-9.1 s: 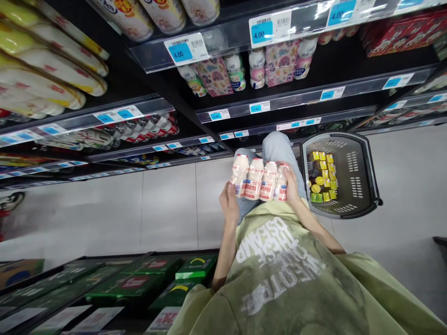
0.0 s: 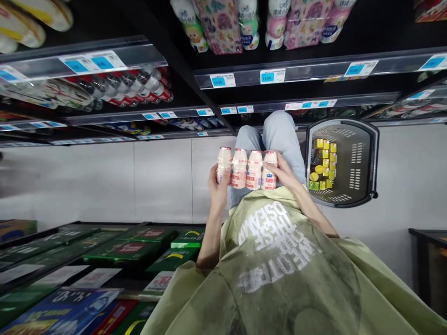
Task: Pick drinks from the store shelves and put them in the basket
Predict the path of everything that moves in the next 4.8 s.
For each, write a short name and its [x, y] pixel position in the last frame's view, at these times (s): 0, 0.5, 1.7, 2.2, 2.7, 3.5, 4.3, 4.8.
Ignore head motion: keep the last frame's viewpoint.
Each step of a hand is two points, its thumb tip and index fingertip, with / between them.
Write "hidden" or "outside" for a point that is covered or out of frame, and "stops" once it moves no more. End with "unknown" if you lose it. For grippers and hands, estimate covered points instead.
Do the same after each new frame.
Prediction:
four-pack of yogurt drink bottles: [247, 169] [250, 173] [273, 171] [370, 159] [329, 148] [307, 147] stops
left hand: [227, 168]/[223, 163] [213, 166]/[220, 157] [258, 167]/[249, 153] [308, 156]/[308, 154] [303, 165]/[310, 157] [300, 169]/[305, 159] [306, 168]/[306, 162] [305, 140]/[303, 138]
right hand: [262, 164]/[264, 155] [266, 157]/[265, 162] [268, 195]/[268, 181] [349, 173]/[353, 173] [317, 157]/[321, 160] [299, 158]/[302, 155] [302, 170]/[303, 163] [311, 184]/[307, 183]

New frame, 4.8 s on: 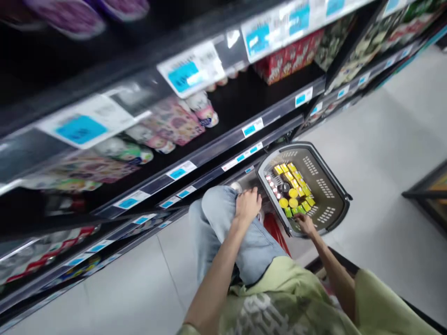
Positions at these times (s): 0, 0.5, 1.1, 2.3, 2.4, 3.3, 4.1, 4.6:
four-pack of red milk cartons: hidden hidden hidden [279, 68] [281, 69] [311, 83] [226, 260] [229, 257]
left hand: [258, 195]/[257, 191] [221, 197]/[218, 189] [217, 193]/[218, 189] [215, 191]/[219, 194] [215, 191]/[219, 194] [218, 188]/[222, 191] [229, 265]/[226, 244] [230, 268]/[229, 246]
right hand: [297, 219]/[293, 219] [278, 219]/[279, 213] [270, 201]/[269, 196] [278, 76]/[281, 63] unknown

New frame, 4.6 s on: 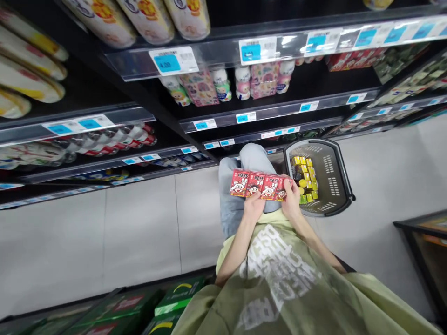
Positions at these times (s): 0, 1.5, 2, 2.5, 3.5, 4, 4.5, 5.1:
four-pack of red milk cartons: [260, 186] [262, 185] [262, 185] [261, 185] [253, 206] [243, 194] [249, 190] [266, 196]
left hand: [261, 190]/[260, 180] [265, 196]/[258, 188] [266, 193]/[259, 188] [261, 192]/[256, 187] [261, 212]/[261, 208] [224, 203]/[226, 199] [242, 202]/[231, 197] [257, 217]/[243, 204]
right hand: [284, 179]/[280, 179] [286, 175]/[281, 176] [285, 176]/[282, 176] [287, 176]/[283, 176] [269, 192]/[265, 179] [261, 182]/[258, 173] [265, 181]/[262, 173] [284, 188]/[275, 175]

